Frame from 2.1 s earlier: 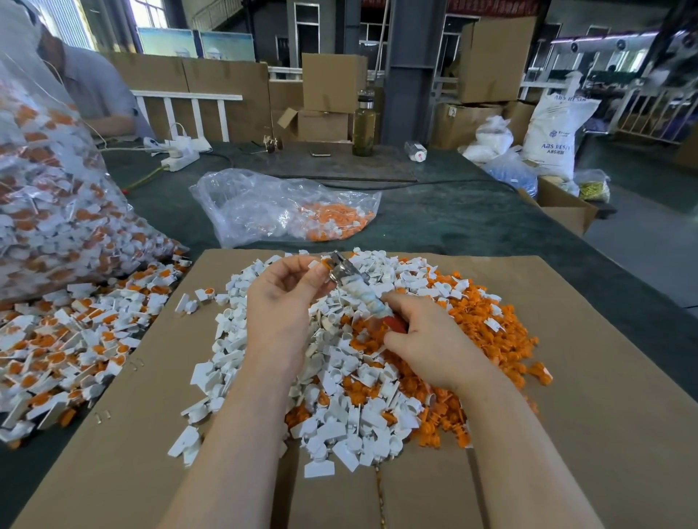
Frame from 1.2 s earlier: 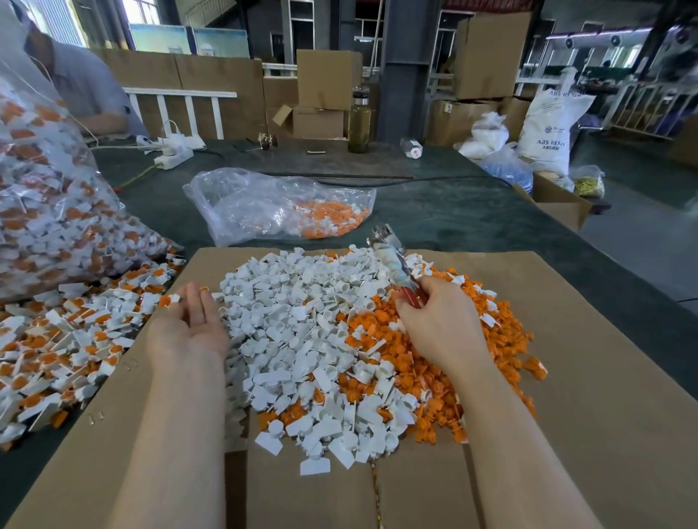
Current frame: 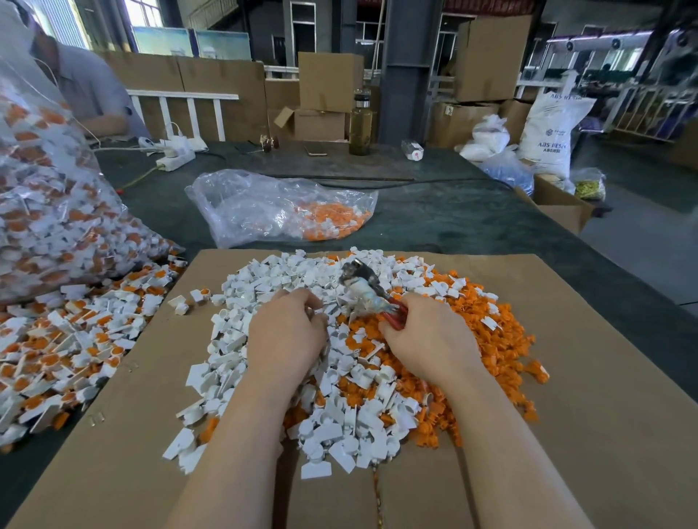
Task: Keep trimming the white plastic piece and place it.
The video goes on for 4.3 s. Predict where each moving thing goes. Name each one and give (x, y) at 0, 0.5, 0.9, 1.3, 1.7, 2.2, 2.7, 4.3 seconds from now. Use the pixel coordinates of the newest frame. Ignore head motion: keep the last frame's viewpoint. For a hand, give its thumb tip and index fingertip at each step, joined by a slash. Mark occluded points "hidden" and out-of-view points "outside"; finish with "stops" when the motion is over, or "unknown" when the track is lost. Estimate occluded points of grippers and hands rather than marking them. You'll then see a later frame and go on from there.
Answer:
red-handled pliers wrapped in tape: (369, 294) (383, 262) (376, 254) (391, 248) (384, 248) (383, 248) (383, 249) (355, 291)
small white plastic piece: (314, 311) (338, 291) (344, 286) (346, 283) (359, 280) (364, 282) (363, 284) (311, 261)
small orange plastic cap: hidden hidden hidden (368, 285) (371, 283) (374, 283) (372, 283) (319, 261)
left hand: (320, 308)/(317, 298) (346, 295)/(341, 280) (353, 290)/(348, 270) (354, 286)/(349, 278) (365, 289)/(360, 276) (372, 282)/(373, 274) (371, 285)/(372, 279) (316, 266)/(312, 258)
right hand: (377, 314)/(391, 314) (374, 294)/(388, 300) (365, 289)/(369, 276) (371, 283)/(381, 268) (370, 283)/(390, 266) (372, 282)/(389, 268) (376, 286)/(382, 265) (363, 326)/(361, 328)

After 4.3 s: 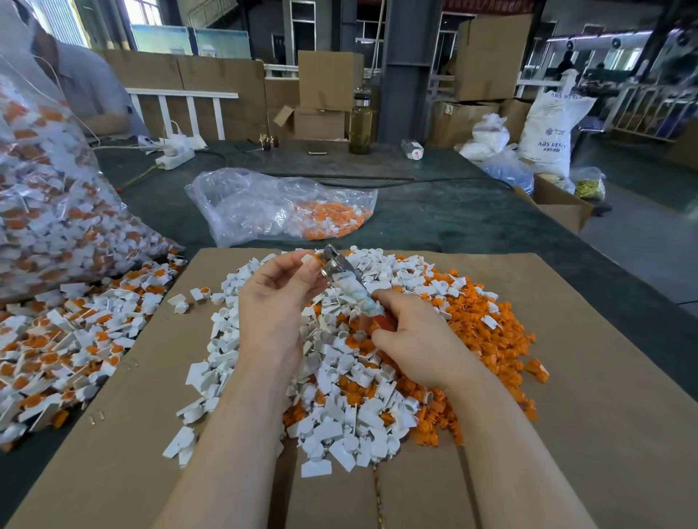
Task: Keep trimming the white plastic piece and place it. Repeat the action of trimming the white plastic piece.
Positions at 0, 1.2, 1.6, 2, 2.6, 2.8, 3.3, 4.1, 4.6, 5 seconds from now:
red-handled pliers wrapped in tape: (356, 289) (380, 286) (361, 308) (380, 278) (395, 255) (394, 253) (395, 249) stops
small white plastic piece: (312, 260) (182, 297) hidden hidden hidden hidden hidden hidden hidden hidden
small white plastic piece: hidden hidden hidden hidden hidden (329, 303) (351, 288) (361, 280) stops
left hand: (316, 264)/(312, 256) (205, 286)/(213, 283) (321, 306)/(317, 295) (326, 312)/(334, 303) (341, 318)/(334, 309) (338, 300)/(334, 294) (363, 291)/(357, 288) (369, 288)/(362, 285) (371, 284)/(365, 278) (371, 286)/(367, 281)
right hand: (364, 325)/(362, 327) (389, 312)/(398, 324) (380, 328)/(381, 330) (377, 300)/(392, 308) (383, 285)/(394, 300) (382, 283)/(391, 297) (376, 281)/(381, 280) (376, 278)/(385, 270) (374, 276)/(385, 277) (373, 278)/(381, 278)

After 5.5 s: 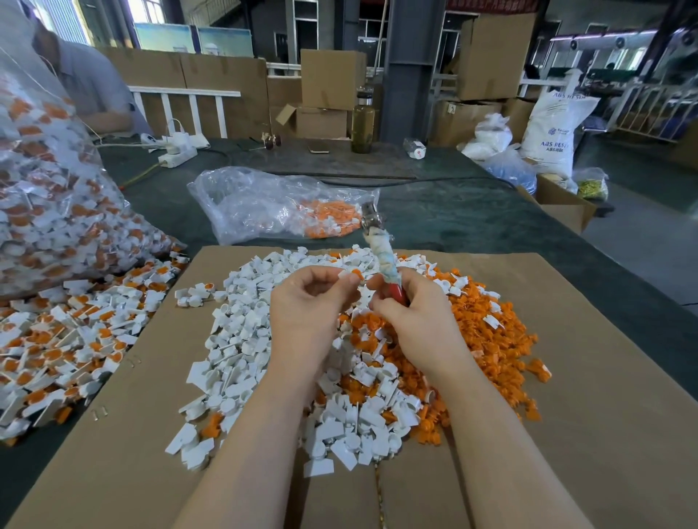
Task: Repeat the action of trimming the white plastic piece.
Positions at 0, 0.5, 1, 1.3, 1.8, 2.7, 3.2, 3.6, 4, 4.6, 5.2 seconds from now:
red-handled pliers wrapped in tape: (382, 250) (368, 288) (360, 289) (359, 291) (384, 267) (371, 289) (379, 281) (394, 264) (389, 259) (390, 252) (387, 252)
small white plastic piece: (348, 273) (317, 261) (313, 261) (313, 262) (188, 285) (170, 311) stops
small orange plastic cap: (357, 274) (328, 260) (324, 259) (323, 261) (198, 285) (170, 307) stops
small white plastic piece: hidden hidden hidden hidden hidden hidden hidden hidden (326, 297) (342, 282) (361, 290)
left hand: (355, 275)/(348, 276) (324, 265)/(322, 264) (322, 267)/(321, 264) (321, 269)/(320, 265) (199, 287)/(202, 278) (319, 298)/(315, 282) (324, 312)/(320, 300) (319, 308)/(323, 302) (323, 296)/(329, 288) (341, 276)/(344, 280) (359, 303)/(365, 280)
right hand: (372, 294)/(365, 285) (370, 333)/(372, 320) (370, 331)/(363, 331) (372, 330)/(365, 333) (393, 303)/(398, 309) (386, 309)/(390, 293) (382, 302)/(396, 298) (385, 290)/(399, 300) (385, 290)/(388, 281) (380, 285)/(384, 278) (378, 285)/(380, 276)

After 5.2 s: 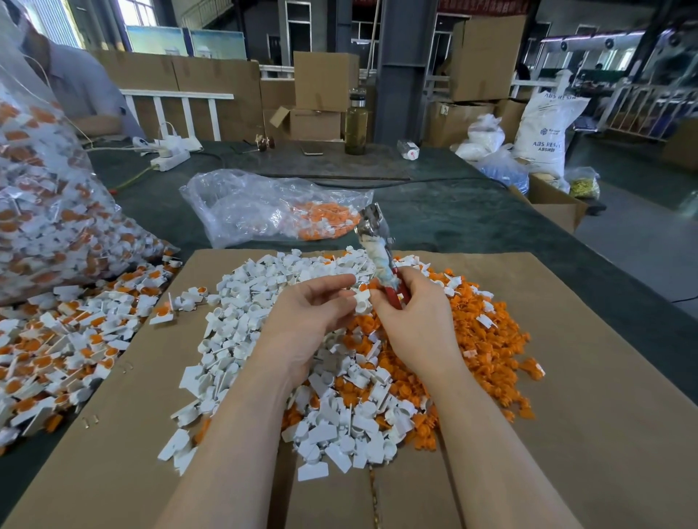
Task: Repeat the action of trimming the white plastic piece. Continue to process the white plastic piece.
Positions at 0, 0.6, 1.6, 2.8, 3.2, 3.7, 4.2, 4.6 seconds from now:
red-handled pliers wrapped in tape: (380, 253) (397, 245) (380, 250) (374, 253) (375, 251) (363, 280) (353, 290) (349, 290)
small white plastic piece: (354, 291) (360, 280) (361, 280) (345, 275) (353, 277) (314, 263) (311, 262) (302, 261)
small orange plastic cap: (371, 286) (376, 278) (370, 281) (351, 276) (360, 278) (325, 263) (319, 262) (312, 261)
left hand: (353, 304)/(358, 280) (360, 290)/(359, 273) (366, 285)/(368, 274) (346, 277)/(343, 274) (354, 279)/(351, 275) (320, 268)/(320, 266) (316, 268)/(318, 266) (309, 266)/(307, 264)
right hand: (371, 286)/(373, 277) (380, 275)/(384, 272) (370, 281)/(379, 282) (360, 283)/(363, 287) (362, 279)/(366, 284) (356, 319)/(368, 319) (358, 328)/(355, 332) (358, 322)/(358, 325)

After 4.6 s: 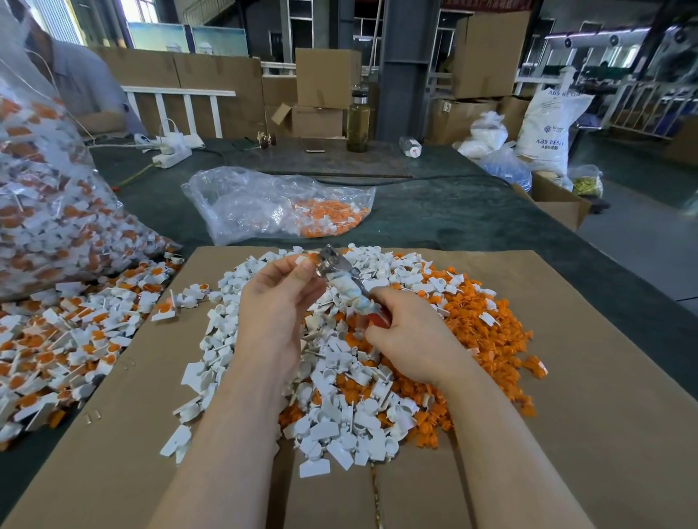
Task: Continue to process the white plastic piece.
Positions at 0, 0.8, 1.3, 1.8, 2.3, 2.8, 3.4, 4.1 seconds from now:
red-handled pliers wrapped in tape: (350, 287) (374, 285) (353, 300) (353, 300) (372, 275) (394, 242) (377, 246) (377, 250)
small white plastic piece: hidden hidden hidden (325, 306) (323, 287) (349, 284) (358, 280) (341, 274)
small orange plastic cap: hidden hidden hidden hidden hidden (368, 281) (366, 282) (350, 276)
left hand: (311, 263)/(309, 261) (222, 275)/(219, 264) (325, 309)/(318, 304) (323, 303)/(320, 306) (331, 297)/(326, 284) (356, 290)/(349, 285) (363, 283)/(359, 281) (346, 273)/(341, 275)
right hand: (359, 320)/(359, 322) (387, 307)/(393, 317) (364, 318)/(372, 315) (373, 319)/(377, 317) (377, 298)/(383, 302) (374, 276)/(383, 266) (369, 284)/(382, 266) (370, 287)/(369, 275)

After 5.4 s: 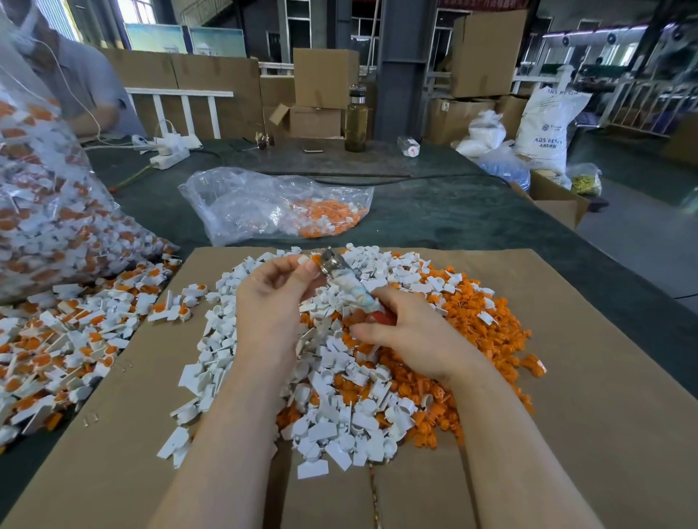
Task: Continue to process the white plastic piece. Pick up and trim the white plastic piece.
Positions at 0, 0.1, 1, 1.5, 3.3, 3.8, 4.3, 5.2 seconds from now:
red-handled pliers wrapped in tape: (352, 286) (350, 287) (358, 274) (375, 253) (394, 266) (373, 288) (368, 297) (376, 259)
small white plastic piece: (305, 260) (304, 259) (305, 262) (349, 277) (173, 293) hidden hidden hidden
small orange plastic cap: (315, 259) (315, 259) (315, 262) (355, 279) (167, 294) hidden hidden hidden
left hand: (314, 263)/(309, 262) (313, 263)/(308, 263) (311, 263)/(307, 263) (352, 274)/(350, 275) (179, 299)/(187, 283) (228, 271)/(223, 262) (309, 313)/(309, 305) (361, 289)/(368, 284)
right hand: (347, 326)/(355, 316) (345, 329)/(351, 317) (353, 309)/(361, 313) (359, 280)/(368, 288) (395, 291)/(404, 306) (390, 310)/(393, 310) (377, 317)/(388, 309) (367, 290)/(373, 295)

